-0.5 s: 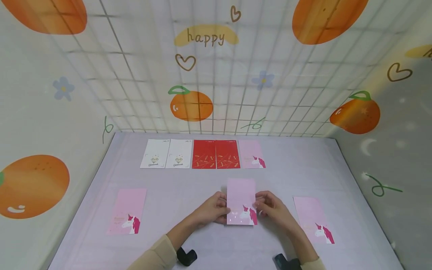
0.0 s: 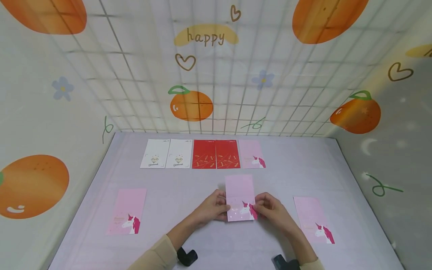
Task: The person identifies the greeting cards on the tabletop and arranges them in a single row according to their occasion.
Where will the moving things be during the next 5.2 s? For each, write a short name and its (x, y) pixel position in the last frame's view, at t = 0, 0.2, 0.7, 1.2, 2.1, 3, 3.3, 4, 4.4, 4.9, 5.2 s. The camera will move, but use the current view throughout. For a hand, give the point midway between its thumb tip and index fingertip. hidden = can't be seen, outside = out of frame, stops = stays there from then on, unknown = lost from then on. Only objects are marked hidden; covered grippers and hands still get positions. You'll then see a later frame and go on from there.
pink unicorn greeting card: (241, 198) (242, 196) (251, 185) (264, 166) (275, 152) stops
left hand: (228, 201) (230, 199) (239, 186) (252, 168) (262, 157) (268, 161) (268, 161) (262, 163) (244, 169) (223, 179) (208, 183)
right hand: (252, 203) (253, 202) (262, 192) (275, 173) (287, 156) (286, 156) (286, 156) (285, 154) (272, 157) (251, 168) (239, 173)

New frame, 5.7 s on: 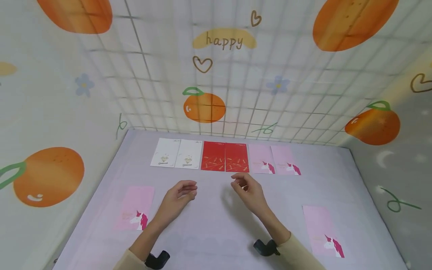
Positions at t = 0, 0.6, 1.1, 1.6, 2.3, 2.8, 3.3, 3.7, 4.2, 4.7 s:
left hand: (194, 188) (170, 190) (144, 191) (130, 187) (131, 192) (130, 194) (130, 195) (130, 192) (124, 200) (124, 203)
right hand: (230, 181) (211, 183) (192, 183) (173, 183) (156, 189) (152, 189) (151, 188) (153, 185) stops

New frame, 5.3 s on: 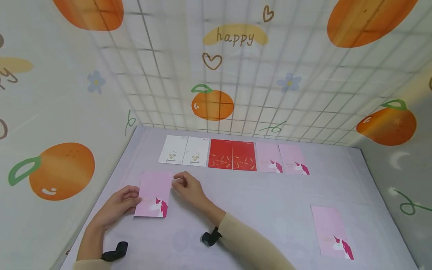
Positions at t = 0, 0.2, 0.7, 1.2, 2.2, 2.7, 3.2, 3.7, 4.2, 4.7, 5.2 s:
pink unicorn greeting card: (154, 194) (167, 188) (193, 185) (217, 187) (246, 185) (257, 185) (271, 184) (290, 183) (298, 177) (307, 172) (316, 161)
left hand: (141, 195) (154, 192) (181, 188) (205, 190) (232, 188) (243, 187) (258, 185) (276, 182) (284, 179) (290, 176) (288, 180)
right hand: (173, 181) (180, 182) (205, 186) (228, 189) (255, 189) (266, 190) (281, 191) (300, 189) (310, 188) (322, 181) (330, 169)

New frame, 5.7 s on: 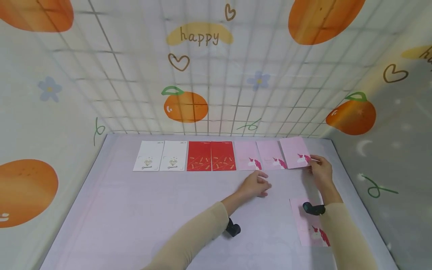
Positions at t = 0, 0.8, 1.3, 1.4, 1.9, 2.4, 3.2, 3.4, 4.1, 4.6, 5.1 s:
pink unicorn greeting card: (308, 223) (308, 223) (308, 223) (308, 223) (308, 223) (308, 223) (308, 223) (308, 223) (318, 223) stops
left hand: (268, 181) (272, 190) (273, 189) (273, 189) (284, 194) (290, 201) (291, 206) (291, 208) (293, 208) (292, 210) (291, 211)
right hand: (308, 157) (307, 158) (311, 163) (312, 166) (315, 186) (314, 196) (312, 204) (311, 204) (311, 203) (313, 201) (313, 199)

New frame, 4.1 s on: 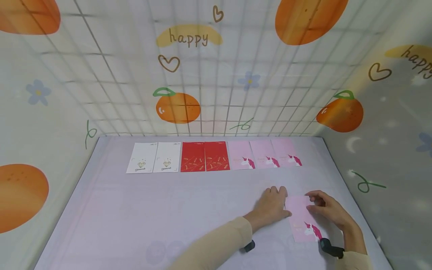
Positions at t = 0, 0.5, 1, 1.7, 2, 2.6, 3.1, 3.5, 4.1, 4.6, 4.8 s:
pink unicorn greeting card: (303, 218) (303, 218) (304, 217) (302, 215) (297, 210) (295, 204) (293, 200) (292, 199) (289, 191) (272, 186) (262, 185)
left hand: (286, 205) (285, 208) (284, 209) (286, 207) (284, 205) (282, 205) (277, 203) (277, 203) (274, 198) (257, 192) (248, 191)
right hand: (303, 200) (305, 198) (305, 196) (306, 192) (304, 190) (305, 186) (305, 182) (304, 181) (296, 189) (280, 192) (271, 193)

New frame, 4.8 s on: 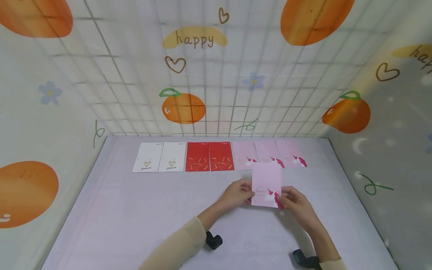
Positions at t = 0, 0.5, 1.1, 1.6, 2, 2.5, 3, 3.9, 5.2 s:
pink unicorn greeting card: (267, 185) (252, 186) (250, 185) (249, 182) (252, 181) (268, 176) (288, 174) (308, 158) (314, 154)
left hand: (252, 191) (238, 193) (235, 197) (235, 196) (238, 196) (254, 188) (274, 188) (276, 185) (266, 193)
right hand: (275, 194) (260, 197) (258, 196) (258, 195) (262, 193) (277, 187) (299, 183) (320, 165) (328, 160)

